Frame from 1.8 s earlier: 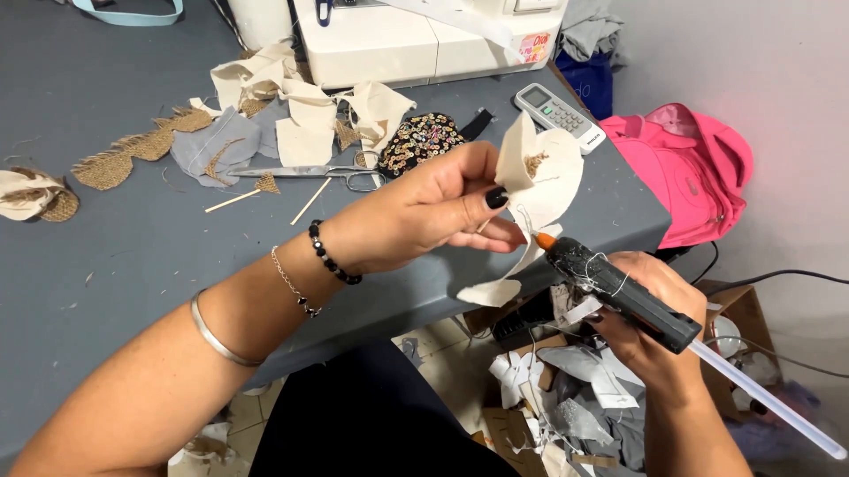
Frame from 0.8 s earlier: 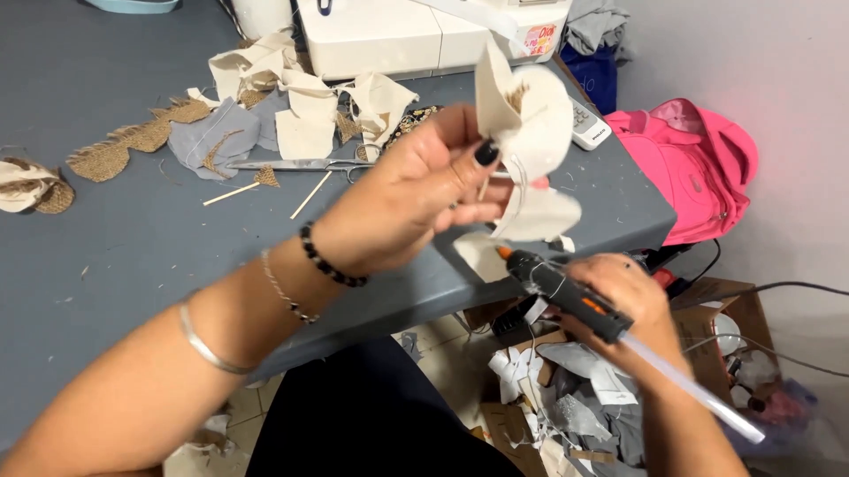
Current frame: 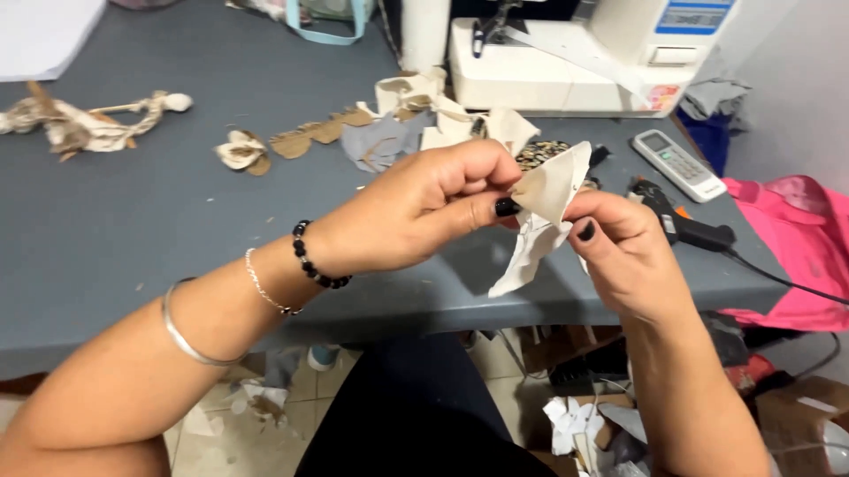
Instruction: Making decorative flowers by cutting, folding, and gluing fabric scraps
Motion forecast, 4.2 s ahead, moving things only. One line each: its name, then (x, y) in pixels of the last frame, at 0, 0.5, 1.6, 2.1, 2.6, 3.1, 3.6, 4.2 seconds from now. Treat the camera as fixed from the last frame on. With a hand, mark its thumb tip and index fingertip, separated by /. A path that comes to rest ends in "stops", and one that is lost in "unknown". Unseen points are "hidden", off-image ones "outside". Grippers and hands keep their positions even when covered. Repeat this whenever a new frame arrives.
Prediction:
cream fabric flower with burlap center: (547, 199) (419, 289) (374, 356) (363, 334) (377, 305) (396, 335) (390, 346) (372, 357)
left hand: (508, 205)/(511, 209) (371, 301)/(385, 296) (352, 355)/(348, 340) (345, 349)/(346, 335) (348, 333)/(347, 318) (370, 339)/(367, 323) (367, 349)/(366, 338) (350, 357)/(344, 327)
right hand: (582, 225)/(556, 217) (448, 276)/(454, 284) (389, 351)/(375, 338) (401, 346)/(382, 306) (401, 385)/(412, 307) (416, 329)/(401, 319) (403, 345)/(393, 335) (385, 339)/(371, 349)

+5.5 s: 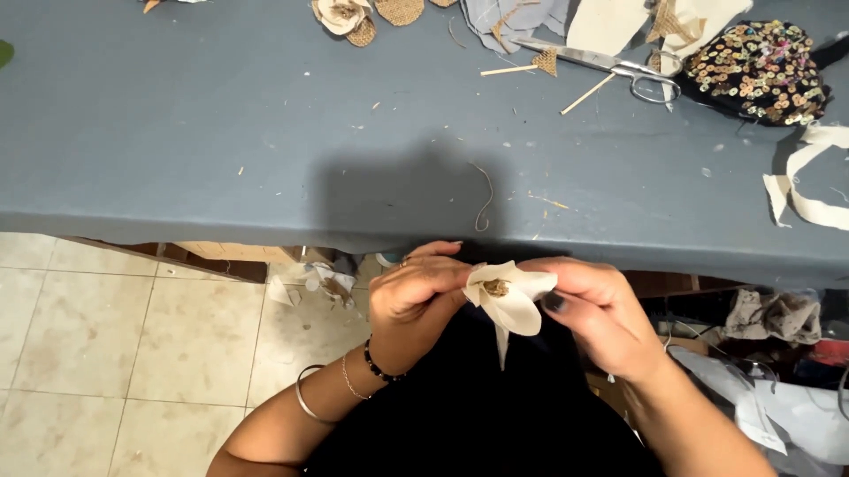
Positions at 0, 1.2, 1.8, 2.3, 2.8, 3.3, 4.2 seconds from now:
cream fabric flower with burlap center: (504, 293) (514, 304) (518, 287) (520, 284) (528, 284) (700, 270) outside
left hand: (478, 283)/(479, 274) (483, 300)/(476, 273) (484, 302)/(486, 287) (484, 293)/(492, 281) (493, 286)/(504, 270) (644, 252)/(654, 263) outside
right hand: (544, 295)/(511, 279) (496, 312)/(504, 295) (513, 327)/(518, 283) (610, 331)/(576, 271) outside/(763, 313) outside outside

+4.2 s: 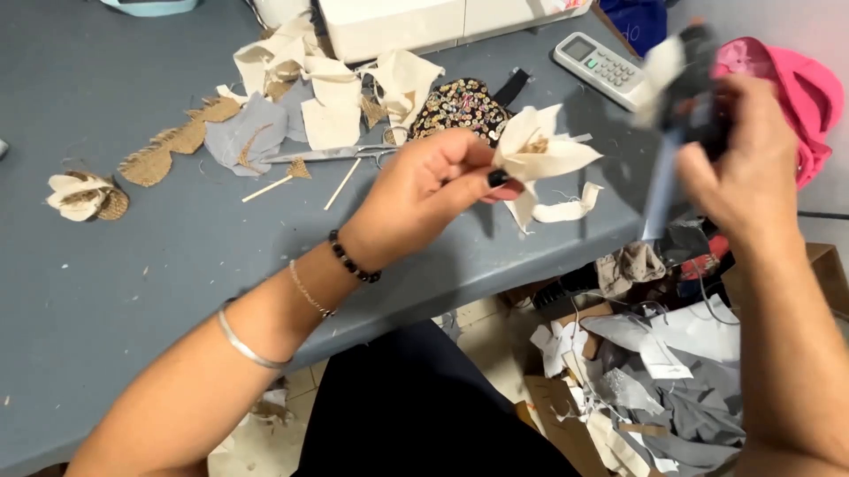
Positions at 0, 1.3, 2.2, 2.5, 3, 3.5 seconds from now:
cream fabric flower with burlap center: (537, 154) (591, 143) (604, 92) (604, 97) (595, 99) (577, 75)
black hot glue gun: (692, 95) (707, 155) (677, 257) (665, 247) (643, 253) (643, 255)
left hand: (496, 178)/(500, 181) (559, 163)/(580, 159) (563, 115)/(579, 112) (564, 133)/(585, 117) (564, 144)/(589, 110) (542, 121)/(568, 82)
right hand: (679, 139)/(709, 94) (667, 183)/(652, 181) (650, 299)/(632, 241) (626, 281)/(628, 240) (602, 276)/(622, 249) (602, 275)/(616, 254)

